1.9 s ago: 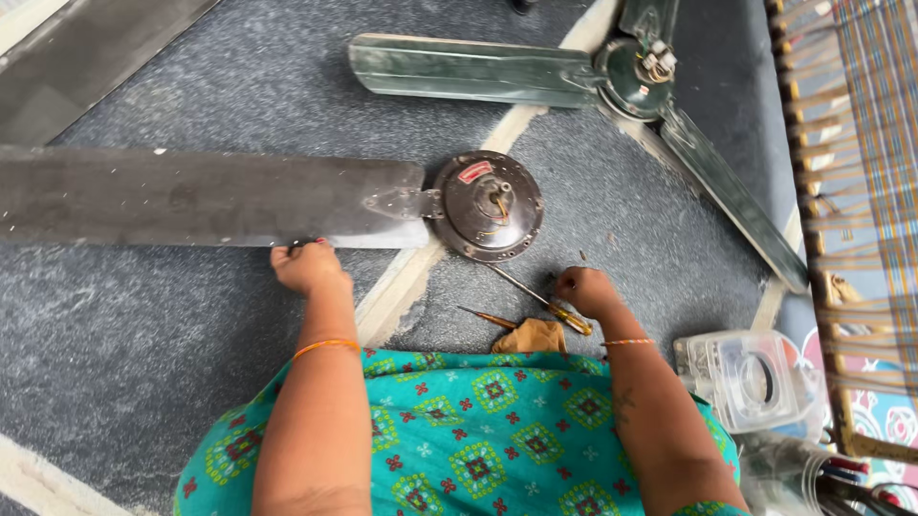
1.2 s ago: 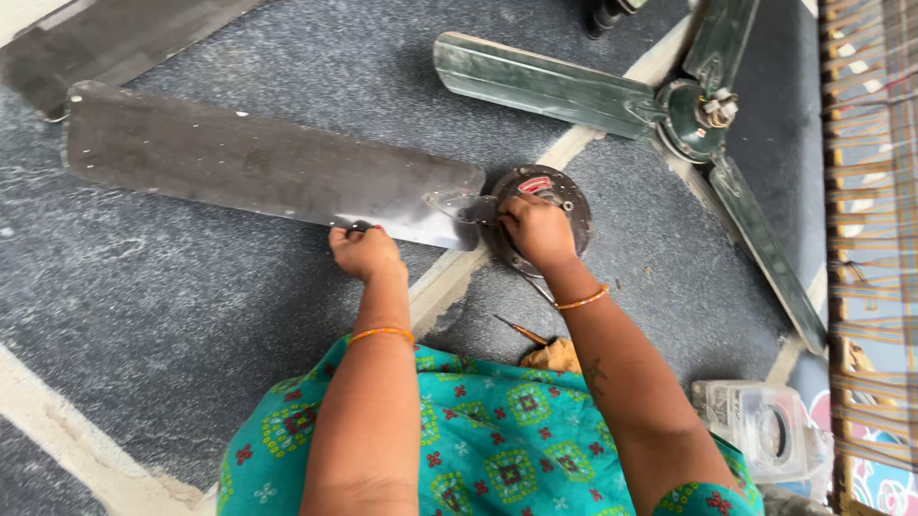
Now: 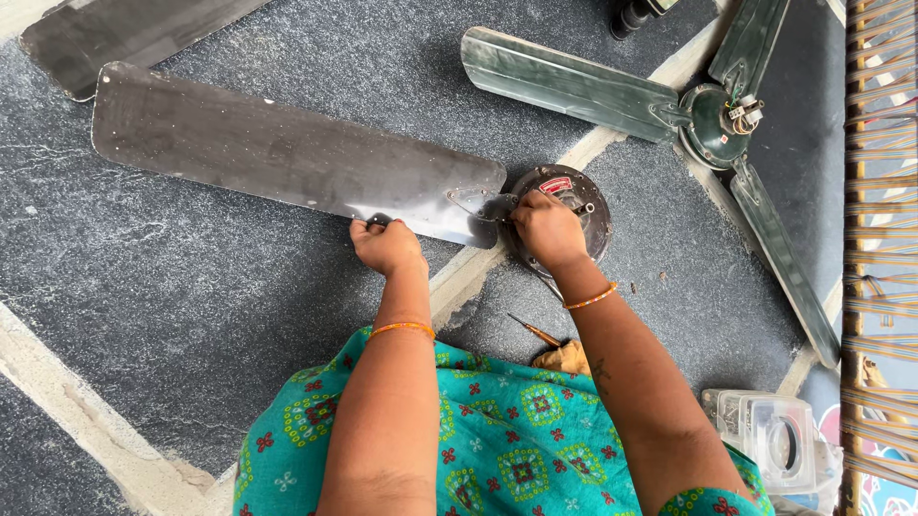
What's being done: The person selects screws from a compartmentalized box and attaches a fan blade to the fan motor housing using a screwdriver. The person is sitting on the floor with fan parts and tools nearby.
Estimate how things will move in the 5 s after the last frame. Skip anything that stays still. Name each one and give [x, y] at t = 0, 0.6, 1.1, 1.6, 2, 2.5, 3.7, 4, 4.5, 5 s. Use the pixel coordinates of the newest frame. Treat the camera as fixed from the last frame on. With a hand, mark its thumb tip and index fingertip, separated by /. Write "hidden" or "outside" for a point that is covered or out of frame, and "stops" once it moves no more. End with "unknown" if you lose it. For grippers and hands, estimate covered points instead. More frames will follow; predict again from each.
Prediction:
small thin orange screwdriver: [538, 333] [534, 339] [577, 230] [550, 210] [549, 210] [549, 210] hidden hidden hidden hidden
right hand: [518, 219]/[515, 218] [542, 347]/[543, 334] [575, 235]/[576, 227] [562, 218]/[551, 215] [561, 218]/[549, 215] [556, 218]/[548, 217] [549, 219]/[555, 224] [542, 210]/[549, 197] [539, 201]/[544, 197] [548, 211]/[549, 201]

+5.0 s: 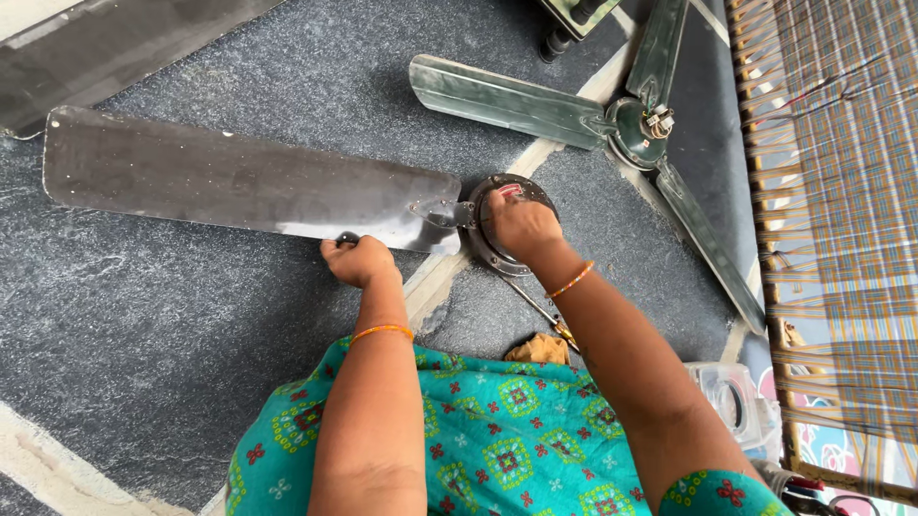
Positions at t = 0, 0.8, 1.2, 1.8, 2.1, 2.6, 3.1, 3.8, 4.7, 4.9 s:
dark brown fan blade with mounting bracket: [255, 181] [256, 174] [253, 172] [255, 174] [252, 176] [253, 182] [271, 195] [309, 203] [322, 205] [322, 205]
small thin orange screwdriver: hidden hidden hidden hidden hidden hidden [588, 283] [595, 289] [535, 324] [516, 335]
left hand: [358, 240]/[339, 232] [361, 238]/[343, 230] [360, 239]/[344, 230] [359, 238]/[343, 229] [358, 238]/[340, 230] [357, 239]/[335, 229] [331, 233]/[329, 222] [356, 247]/[337, 243] [396, 236]/[400, 279] [472, 262]/[446, 259]
right hand: [502, 213]/[501, 204] [497, 201]/[500, 201] [510, 216]/[514, 213] [499, 209]/[503, 205] [504, 217]/[511, 221] [487, 214]/[495, 211] [590, 285]/[596, 285] [593, 286]/[599, 287] [525, 333]/[528, 327] [519, 341]/[520, 323]

